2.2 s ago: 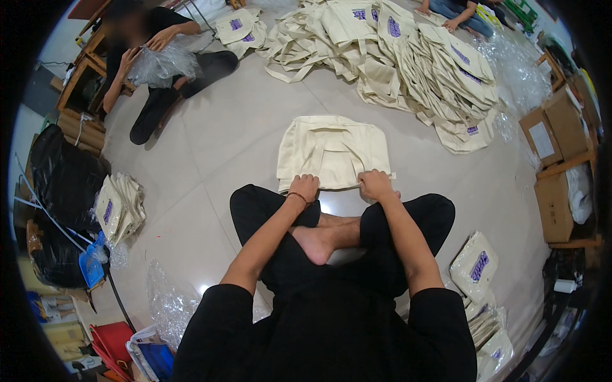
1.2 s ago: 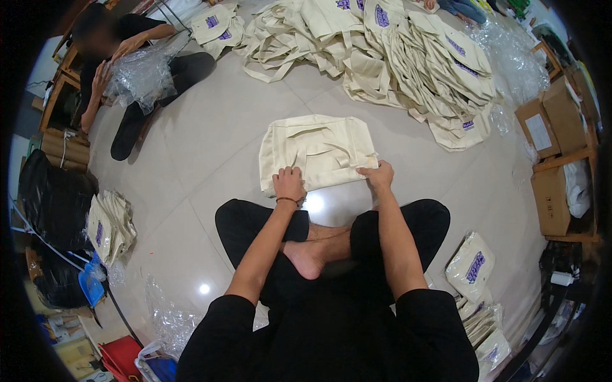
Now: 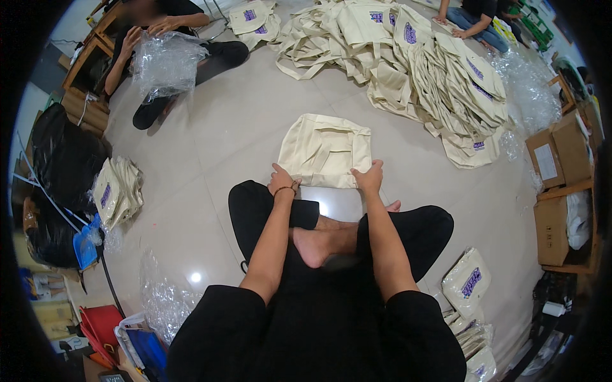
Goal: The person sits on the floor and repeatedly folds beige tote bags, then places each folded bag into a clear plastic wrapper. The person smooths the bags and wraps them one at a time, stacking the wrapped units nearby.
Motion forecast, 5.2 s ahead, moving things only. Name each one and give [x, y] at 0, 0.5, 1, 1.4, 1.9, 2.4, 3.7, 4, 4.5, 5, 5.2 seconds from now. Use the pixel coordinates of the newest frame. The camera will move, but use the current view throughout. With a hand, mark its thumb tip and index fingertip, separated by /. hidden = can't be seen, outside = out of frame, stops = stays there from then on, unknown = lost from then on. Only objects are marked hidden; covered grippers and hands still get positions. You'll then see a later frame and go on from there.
beige tote bag with purple logo: [326, 153] [339, 157] [340, 156] [339, 158] [334, 163] [328, 165] [331, 163] [333, 160] [348, 152] [349, 171] [327, 185]
left hand: [302, 182]/[276, 170] [302, 169]/[294, 162] [310, 168]/[305, 156] [317, 189]/[315, 175] [312, 193]/[320, 170] [298, 191]/[302, 168] [321, 182]/[296, 168] [319, 178]/[308, 173] [345, 179]/[339, 154] [351, 189]/[333, 170] [324, 165]/[303, 160]
right hand: [353, 171]/[373, 163] [352, 179]/[370, 170] [353, 181]/[368, 170] [356, 177]/[372, 162] [356, 177]/[370, 153] [354, 180]/[370, 156] [355, 176]/[367, 161] [351, 182]/[359, 164] [346, 175]/[357, 165] [350, 175]/[350, 169] [334, 190]/[330, 178]

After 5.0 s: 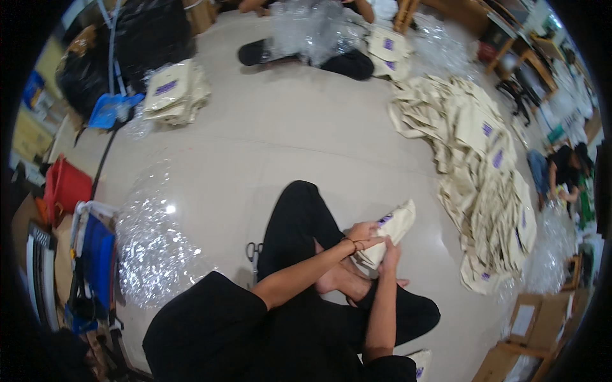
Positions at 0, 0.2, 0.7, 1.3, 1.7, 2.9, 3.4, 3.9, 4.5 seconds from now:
beige tote bag with purple logo: [388, 232] [368, 232] [343, 228] [437, 225] [411, 251] [422, 253] [417, 289] [366, 270] [418, 276]
clear plastic wrapper: hidden hidden hidden [172, 260] [205, 287] [310, 208] [367, 211] [379, 219] [382, 237]
left hand: [382, 248]/[376, 223] [381, 217]/[361, 198] [352, 205]/[335, 190] [204, 272]/[190, 259] [225, 295]/[212, 278] [324, 203]/[331, 189] [378, 231]/[386, 231] [368, 211]/[388, 199] [368, 246]/[392, 226]
right hand: [387, 236]/[388, 230] [372, 240]/[373, 228] [348, 248]/[351, 237] [436, 242]/[438, 241] [414, 259]/[414, 257] [417, 272]/[414, 264] [406, 310]/[398, 288] [369, 289]/[364, 279] [407, 296]/[400, 276]

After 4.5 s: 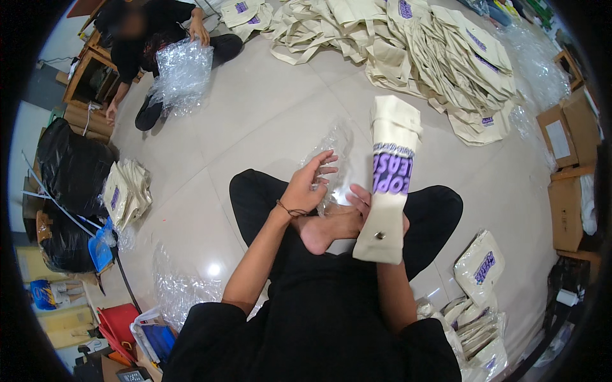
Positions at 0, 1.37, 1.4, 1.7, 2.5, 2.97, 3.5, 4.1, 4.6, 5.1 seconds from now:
beige tote bag with purple logo: [391, 177] [412, 173] [411, 173] [405, 185] [348, 202] [363, 163] [359, 131] [350, 139] [352, 140] [346, 143]
clear plastic wrapper: [329, 167] [336, 171] [336, 170] [339, 169] [343, 166] [363, 162] [359, 131] [349, 140] [350, 140] [346, 145]
left hand: [322, 185]/[330, 150] [312, 164]/[306, 157] [312, 163]/[307, 157] [320, 158]/[320, 151] [348, 155]/[348, 145] [343, 205]/[351, 190] [336, 195]/[323, 166] [337, 183]/[334, 160] [340, 194]/[341, 179] [339, 187]/[335, 169]
right hand: [396, 205]/[372, 190] [414, 196]/[398, 167] [413, 196]/[397, 167] [408, 214]/[388, 189] [355, 217]/[361, 205] [376, 173]/[362, 162] [357, 146]/[378, 121] [348, 143]/[372, 123] [358, 146]/[372, 127] [358, 174]/[359, 150]

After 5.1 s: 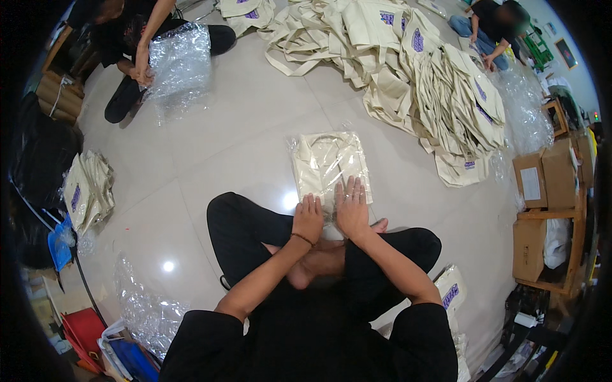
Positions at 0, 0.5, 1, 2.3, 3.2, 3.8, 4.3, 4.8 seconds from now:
beige tote bag with purple logo: [332, 172] [332, 169] [330, 162] [317, 160] [316, 153] stops
clear plastic wrapper: [331, 174] [331, 172] [330, 166] [316, 164] stops
left hand: [319, 215]/[317, 196] [312, 206]/[313, 191] [354, 218]/[349, 205] [341, 201]/[338, 204] [343, 205]/[342, 201] [338, 184]/[331, 188] [343, 205]/[341, 200] [345, 207]/[341, 205]
right hand: [339, 205]/[345, 182] [363, 216]/[371, 199] [364, 194]/[370, 181] [344, 196]/[355, 183] [351, 189]/[353, 183] [353, 196]/[353, 202] [348, 180]/[358, 170] [351, 179]/[356, 176]

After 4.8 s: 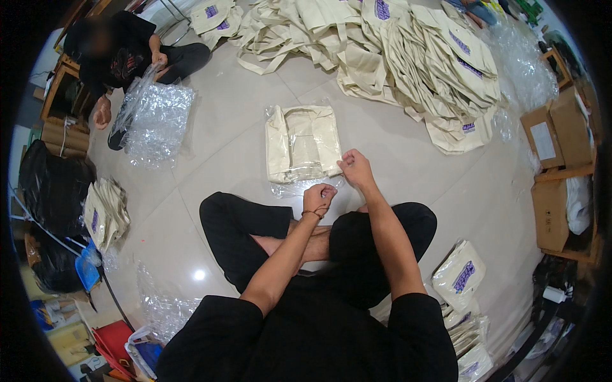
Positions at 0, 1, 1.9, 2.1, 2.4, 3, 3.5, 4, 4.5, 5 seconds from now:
beige tote bag with purple logo: [303, 143] [303, 145] [310, 137] [322, 133] [322, 133] [322, 135] stops
clear plastic wrapper: [303, 148] [303, 149] [311, 142] [322, 138] [323, 138] [322, 140] stops
left hand: [337, 191]/[333, 189] [345, 205]/[347, 201] [290, 181]/[287, 183] [294, 176]/[291, 177] [292, 180]/[287, 180] [302, 188]/[299, 184] [330, 196]/[332, 185] [331, 192]/[330, 189] stops
right hand: [340, 162]/[345, 158] [339, 160]/[345, 157] [353, 177]/[362, 181] [363, 173]/[371, 176] [364, 170]/[370, 171] [361, 178]/[370, 171] [362, 179]/[376, 175] [351, 163]/[348, 158] [350, 163]/[347, 159] [348, 183]/[347, 156]

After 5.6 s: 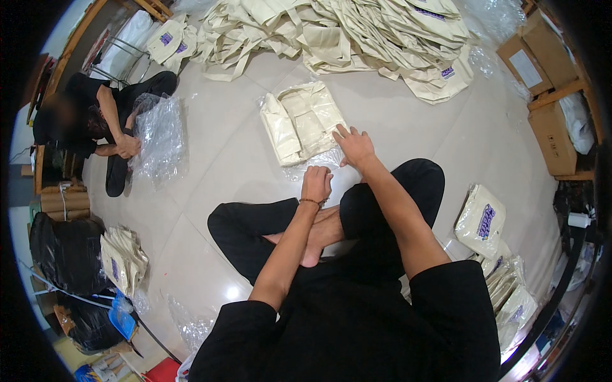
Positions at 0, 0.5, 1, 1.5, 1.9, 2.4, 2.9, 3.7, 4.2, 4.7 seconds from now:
left hand: [331, 177]/[328, 175] [332, 171]/[329, 169] [329, 172]/[327, 170] [330, 178]/[331, 174] [335, 178]/[333, 172] [333, 173]/[332, 173] [333, 176]/[332, 175] [311, 180]/[310, 174] [304, 182]/[303, 181] [306, 185]/[304, 181]

